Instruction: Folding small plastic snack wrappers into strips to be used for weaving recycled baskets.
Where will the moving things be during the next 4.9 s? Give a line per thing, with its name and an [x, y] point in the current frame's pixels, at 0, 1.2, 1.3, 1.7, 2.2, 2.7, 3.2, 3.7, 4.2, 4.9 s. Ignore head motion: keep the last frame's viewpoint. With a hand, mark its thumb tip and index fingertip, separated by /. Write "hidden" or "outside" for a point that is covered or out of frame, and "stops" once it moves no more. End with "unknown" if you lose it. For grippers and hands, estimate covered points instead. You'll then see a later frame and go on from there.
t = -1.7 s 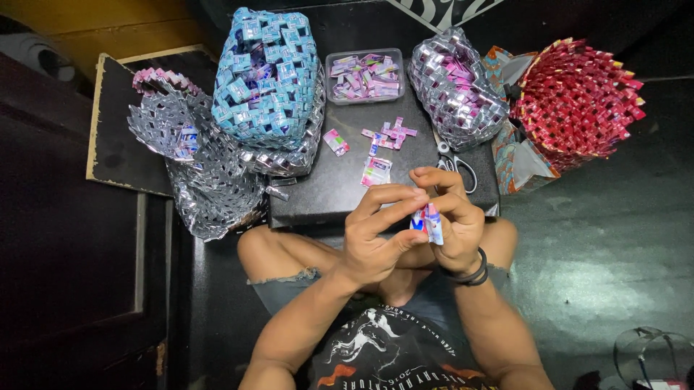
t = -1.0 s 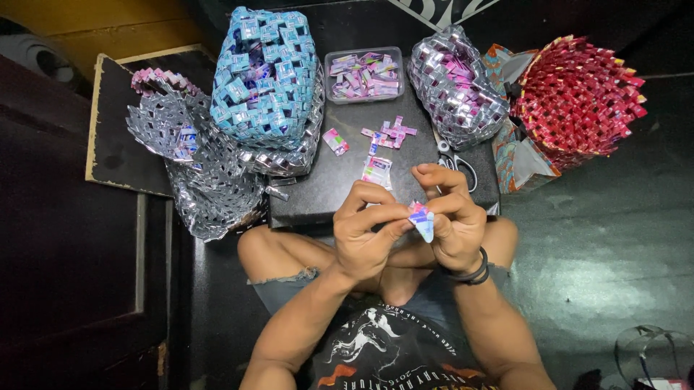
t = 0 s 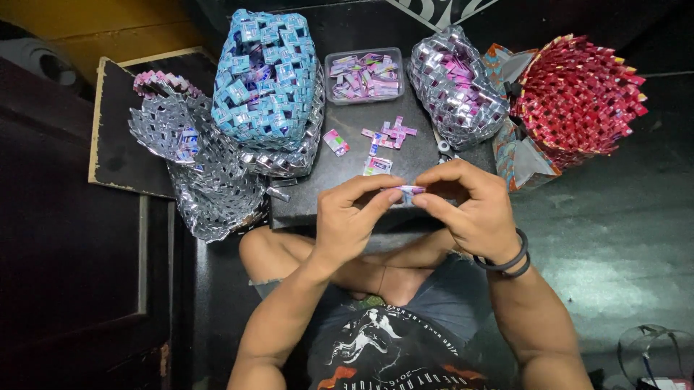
small blue and pink plastic wrapper: [408, 193] [401, 191] [403, 190] [407, 192] [407, 194] [405, 195] [404, 193] [393, 193] [397, 188] [400, 192]
right hand: [417, 199]/[421, 180] [409, 195]/[413, 179] [409, 197]/[411, 182] [415, 196]/[415, 186] [413, 197]/[417, 190] [413, 198]/[413, 191] [412, 197]/[412, 191] [410, 190]/[406, 186] [410, 186]/[407, 186] [405, 186]/[403, 187]

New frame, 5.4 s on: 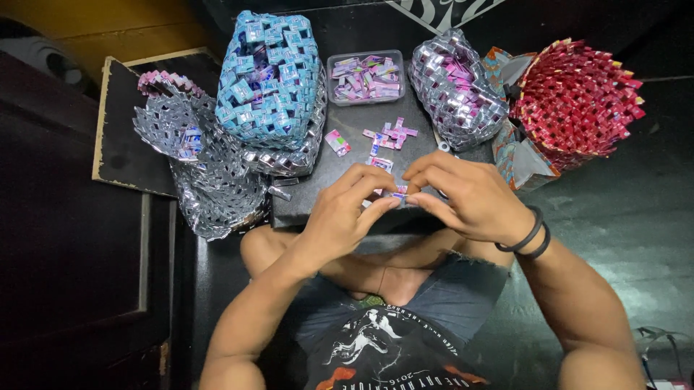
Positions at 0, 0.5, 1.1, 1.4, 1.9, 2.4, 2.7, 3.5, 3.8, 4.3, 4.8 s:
small blue and pink plastic wrapper: [400, 195] [399, 220] [403, 213] [400, 192] [406, 188] [401, 193] [404, 194] [397, 185] [404, 188] [399, 196] [398, 195]
left hand: [395, 198]/[396, 191] [387, 222]/[381, 222] [392, 215]/[392, 214] [386, 194]/[391, 181] [396, 193]/[399, 183] [392, 193]/[394, 183] [394, 195]/[395, 188] [387, 188]/[387, 176] [389, 191]/[390, 181] [385, 197]/[390, 193] [381, 191]/[384, 188]
right hand: [412, 193]/[417, 193] [410, 219]/[421, 215] [419, 217]/[420, 216] [416, 197]/[416, 183] [413, 193]/[410, 179] [414, 194]/[411, 193] [407, 196]/[409, 193] [415, 190]/[413, 190] [410, 192]/[409, 184] [412, 196]/[411, 193] [418, 191]/[414, 189]

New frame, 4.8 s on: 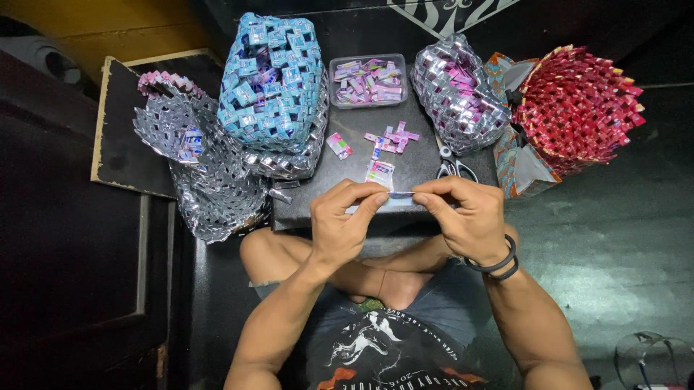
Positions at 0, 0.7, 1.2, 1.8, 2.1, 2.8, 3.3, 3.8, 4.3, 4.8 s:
small blue and pink plastic wrapper: [400, 197] [401, 200] [398, 192] [397, 187] [394, 180] [407, 182] [400, 183] [403, 187] [403, 191] [403, 183]
left hand: [382, 192]/[386, 190] [389, 194]/[393, 194] [385, 192]/[387, 188] [390, 184]/[391, 186] [394, 194]/[391, 182] [405, 208]/[403, 181] [393, 189]/[398, 186] [399, 193]/[403, 191] [400, 200]/[402, 196] [403, 195]/[399, 190]
right hand: [420, 193]/[415, 191] [416, 194]/[417, 196] [416, 194]/[416, 184] [402, 193]/[410, 182] [405, 185]/[415, 174] [416, 186]/[417, 188] [407, 190]/[407, 189] [410, 192]/[408, 190] stops

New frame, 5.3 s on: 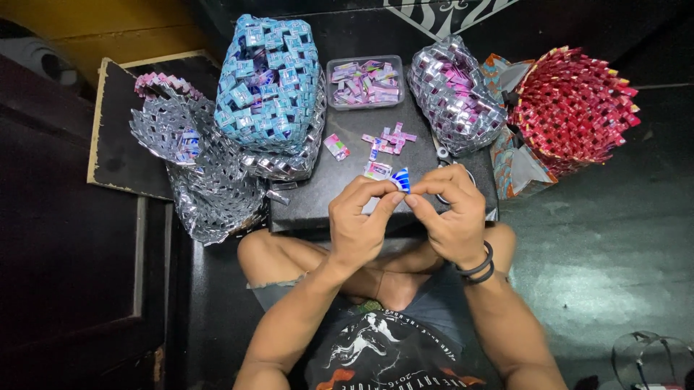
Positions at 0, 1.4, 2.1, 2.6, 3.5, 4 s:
small blue and pink plastic wrapper: [400, 181] [402, 178] [405, 189] [404, 191] [401, 191] [424, 213]
left hand: [402, 191]/[402, 191] [400, 190]/[398, 184] [400, 195]/[402, 191] [400, 202]/[402, 195] [400, 201]/[401, 201] [409, 213]/[404, 179]
right hand: [407, 195]/[410, 191] [406, 185]/[409, 180] [411, 191]/[412, 190] [407, 199]/[411, 190] [412, 200]/[412, 197] [440, 222]/[430, 214]

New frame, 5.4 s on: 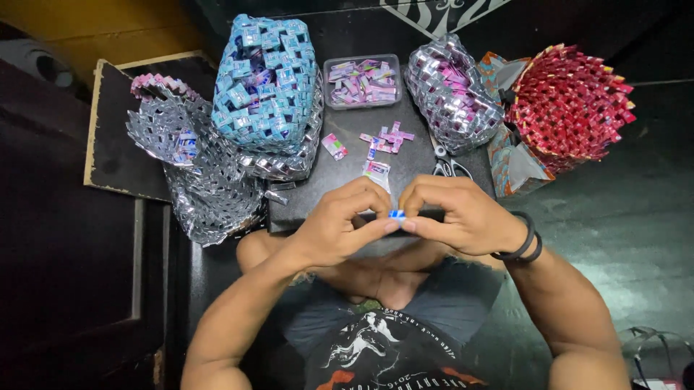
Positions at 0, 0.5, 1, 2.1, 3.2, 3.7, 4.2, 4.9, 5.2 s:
small blue and pink plastic wrapper: [398, 216] [404, 191] [396, 185] [392, 188] [392, 198] [392, 198] [390, 186] [386, 197] [374, 197]
left hand: [396, 223]/[384, 224] [395, 194]/[395, 187] [393, 190]/[390, 177] [387, 193]/[382, 183] [390, 201]/[387, 194] [384, 201]/[381, 197] [389, 194]/[387, 178] [382, 202]/[379, 193] [369, 201]/[368, 195]
right hand: [405, 222]/[414, 226] [408, 194]/[405, 184] [405, 190]/[404, 175] [402, 192]/[398, 189] [401, 202]/[398, 196] [402, 200]/[400, 193] [399, 195]/[399, 175] [396, 198]/[392, 192] [385, 197]/[380, 193]

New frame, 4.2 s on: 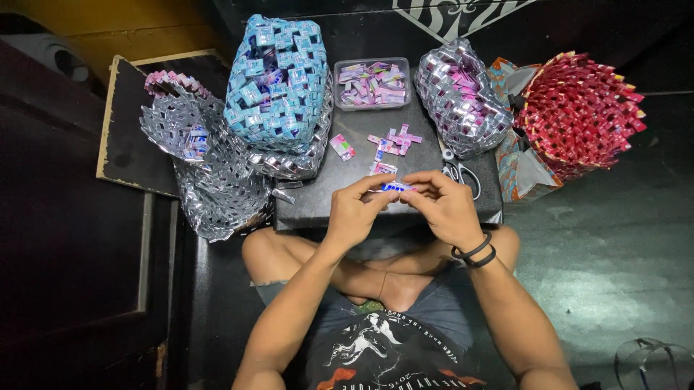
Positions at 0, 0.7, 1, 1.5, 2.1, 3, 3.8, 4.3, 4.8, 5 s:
small blue and pink plastic wrapper: [396, 187] [392, 198] [380, 198] [359, 186] [349, 180] [355, 175] [367, 180] [374, 181] stops
left hand: [394, 196]/[392, 179] [387, 203]/[384, 195] [374, 202]/[373, 196] [348, 187]/[346, 187] [333, 180]/[337, 177] [351, 186]/[344, 169] [367, 186]/[361, 176] [367, 184]/[365, 178] [368, 184]/[370, 181] [372, 185]/[376, 183]
right hand: [404, 196]/[405, 176] [401, 199]/[397, 193] [390, 198]/[386, 194] [372, 185]/[368, 179] [364, 182]/[361, 170] [372, 179]/[372, 162] [372, 187]/[370, 172] [384, 183]/[377, 176] [387, 186]/[384, 182] [384, 187]/[384, 186]

